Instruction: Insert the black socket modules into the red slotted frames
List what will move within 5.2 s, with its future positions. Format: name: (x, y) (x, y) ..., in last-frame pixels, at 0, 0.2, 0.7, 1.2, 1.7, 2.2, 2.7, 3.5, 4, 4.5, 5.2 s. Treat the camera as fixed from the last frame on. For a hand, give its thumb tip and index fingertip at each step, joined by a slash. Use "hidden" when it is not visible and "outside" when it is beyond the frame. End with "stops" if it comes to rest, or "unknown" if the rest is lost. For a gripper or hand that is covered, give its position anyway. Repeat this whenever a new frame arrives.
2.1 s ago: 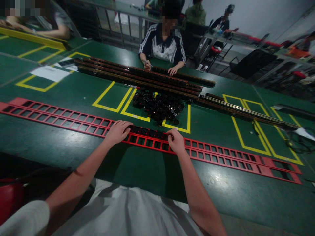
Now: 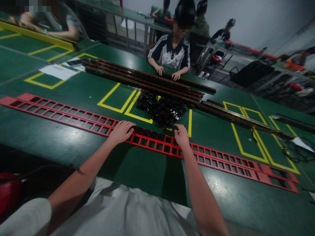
black socket module: hidden hidden hidden (161, 118) (180, 130) (179, 134) (174, 136) (172, 137) (170, 139) stops
right hand: (176, 130)/(174, 125) (177, 129)/(176, 124) (174, 129)/(175, 126) (159, 121)/(158, 116) (179, 132)/(182, 127) (175, 134)/(179, 129) (168, 138)/(171, 133) (167, 138)/(168, 135) (168, 135)/(167, 138) stops

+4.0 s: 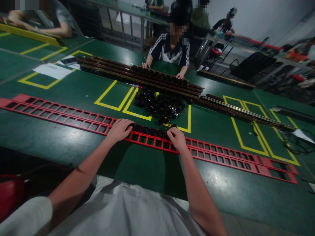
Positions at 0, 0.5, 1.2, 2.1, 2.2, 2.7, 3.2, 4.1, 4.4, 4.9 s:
black socket module: hidden hidden hidden hidden hidden (172, 118) (183, 123) (188, 131) (186, 130) (182, 127)
right hand: (167, 131)/(166, 134) (168, 130)/(167, 134) (167, 131)/(167, 133) (168, 130)/(167, 131) (170, 127)/(169, 125) (170, 120)/(170, 116) (181, 123)/(180, 119) (185, 129)/(186, 128) (185, 131)/(184, 128) (182, 131)/(181, 124)

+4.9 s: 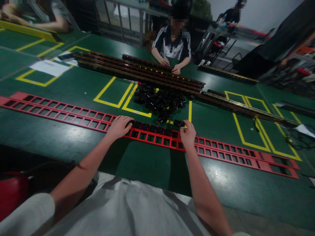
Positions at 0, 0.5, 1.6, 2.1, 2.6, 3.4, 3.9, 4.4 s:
black socket module: (183, 124) (171, 118) hidden hidden hidden hidden hidden hidden
black socket module: hidden hidden (154, 111) (187, 126) (180, 133) (178, 134) stops
right hand: (183, 127)/(182, 121) (170, 119)/(167, 114) (154, 113)/(152, 108) (185, 123)/(183, 121) (176, 131)/(178, 131) (177, 130)/(178, 134) (179, 129)/(178, 133) (180, 130)/(179, 132)

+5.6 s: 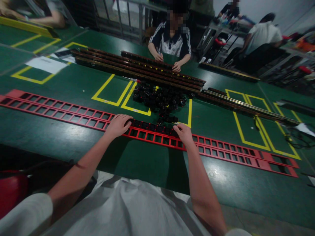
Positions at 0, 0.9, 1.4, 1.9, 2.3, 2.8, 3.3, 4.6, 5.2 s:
red slotted frame: (152, 128) (152, 128) (152, 128) (152, 128) (152, 128) (152, 128) (152, 128) (156, 128) (134, 116)
black socket module: (167, 130) (167, 130) (167, 130) (167, 130) (167, 130) (167, 130) (167, 130) (167, 130) (140, 116)
black socket module: (175, 132) (173, 132) (174, 133) (174, 133) (174, 133) (174, 133) (174, 133) (174, 133) (155, 120)
left hand: (130, 122)/(134, 119) (130, 122)/(133, 119) (130, 122)/(134, 119) (130, 122)/(134, 119) (130, 122)/(133, 119) (130, 122)/(133, 119) (130, 122)/(133, 119) (135, 126)/(135, 119) (125, 115)/(126, 108)
right hand: (174, 126)/(176, 131) (173, 126)/(172, 129) (192, 111)/(188, 123) (183, 113)/(181, 126) (179, 115)/(176, 127) (169, 112)/(170, 123) (157, 108)/(159, 120) (188, 137)/(191, 137) (177, 124)/(178, 126)

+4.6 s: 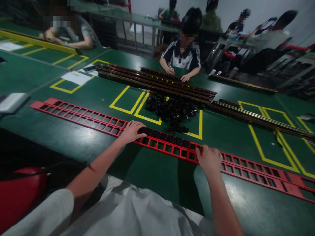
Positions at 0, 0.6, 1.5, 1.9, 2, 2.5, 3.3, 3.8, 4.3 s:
red slotted frame: (167, 138) (146, 124) (144, 122) stops
black socket module: (186, 144) (157, 127) hidden hidden hidden hidden hidden hidden hidden
black socket module: (193, 146) (166, 130) hidden hidden hidden hidden hidden hidden hidden
black socket module: hidden hidden hidden hidden hidden (185, 131) (179, 128) (179, 131) (177, 132)
left hand: (146, 134)/(146, 127) (137, 123)/(139, 117) (153, 130)/(156, 120) (169, 140)/(171, 130) stops
right hand: (199, 149)/(202, 149) (188, 135)/(189, 137) (171, 133)/(170, 129) (186, 129)/(186, 124) (186, 130)/(186, 126) (184, 130)/(185, 127) (181, 131)/(177, 125) (178, 133)/(178, 126) (178, 135)/(176, 127)

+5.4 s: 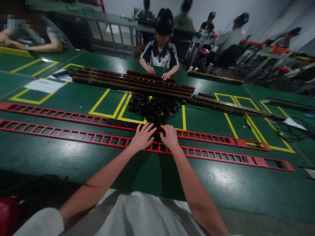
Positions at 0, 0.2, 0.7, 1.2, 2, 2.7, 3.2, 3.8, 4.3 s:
right hand: (162, 132)/(160, 126) (161, 132)/(160, 127) (161, 130)/(161, 127) (161, 130)/(161, 127) (161, 129)/(162, 124) (172, 129)/(170, 123) (165, 128)/(163, 126) (165, 125)/(166, 122) (168, 126)/(167, 123)

